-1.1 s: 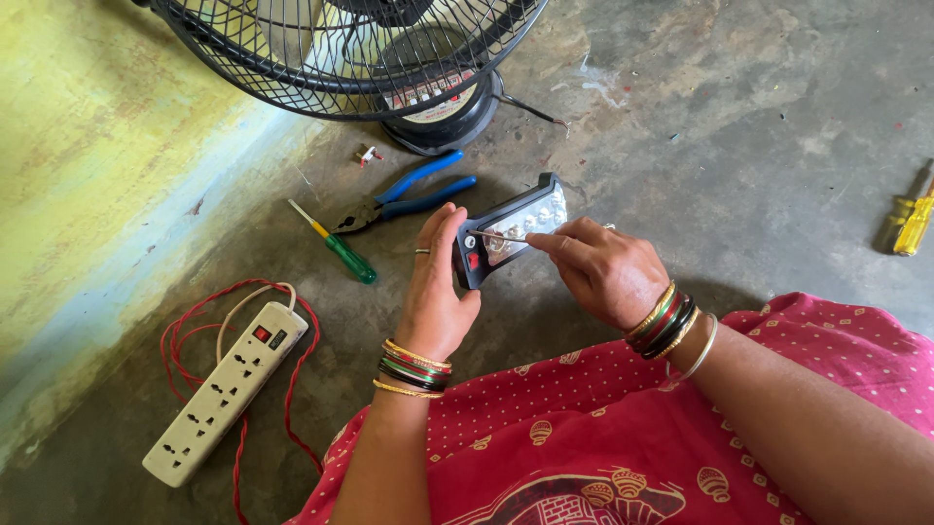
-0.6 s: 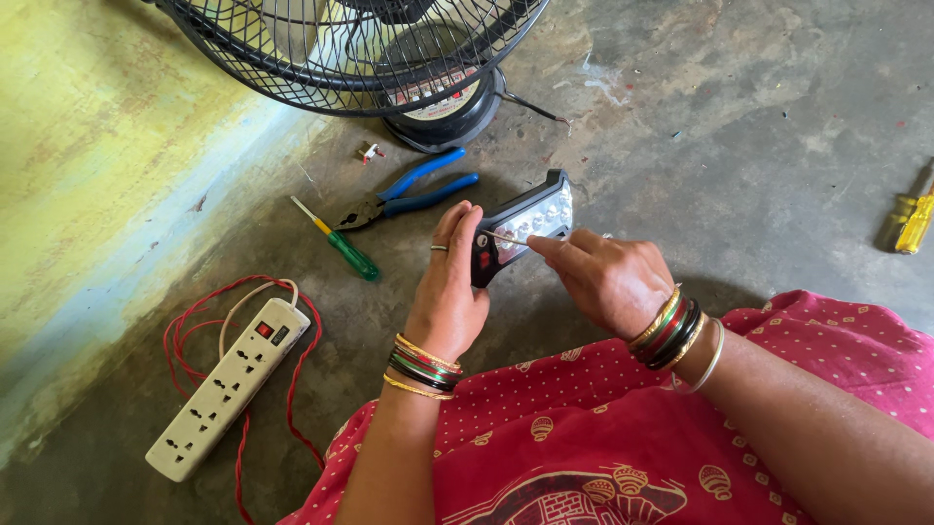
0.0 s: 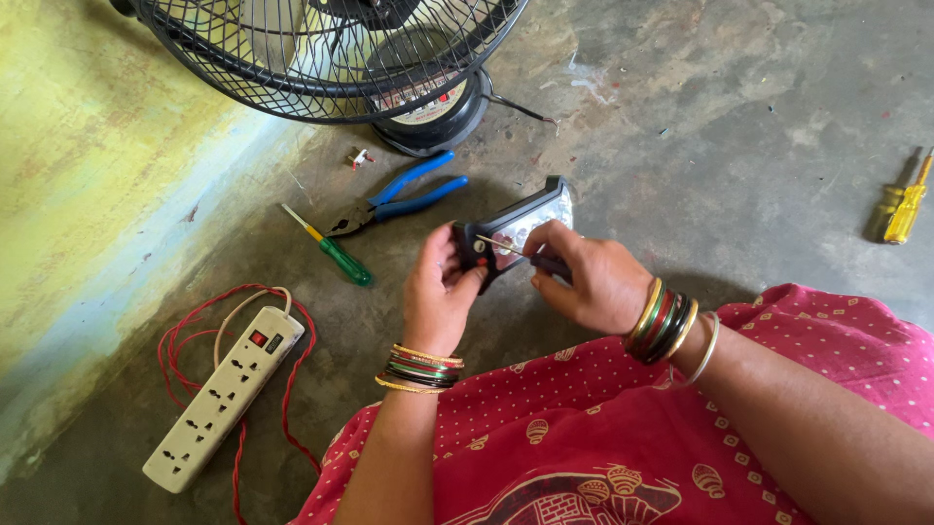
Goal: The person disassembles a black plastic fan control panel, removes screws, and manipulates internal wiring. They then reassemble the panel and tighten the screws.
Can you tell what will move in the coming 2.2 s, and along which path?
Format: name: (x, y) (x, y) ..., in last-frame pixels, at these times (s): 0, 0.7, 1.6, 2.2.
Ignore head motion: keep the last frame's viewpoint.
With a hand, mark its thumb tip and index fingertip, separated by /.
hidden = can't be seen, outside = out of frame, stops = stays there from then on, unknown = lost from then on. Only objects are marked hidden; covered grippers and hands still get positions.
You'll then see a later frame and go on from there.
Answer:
black-handled screwdriver: (534, 260) (544, 244) (537, 249) (557, 253)
left hand: (483, 268)/(458, 222) (464, 260)/(441, 217) (474, 268)/(444, 217) (454, 261)/(427, 228)
right hand: (535, 279)/(532, 247) (557, 257)/(560, 240) (546, 266)/(553, 247) (559, 264)/(560, 251)

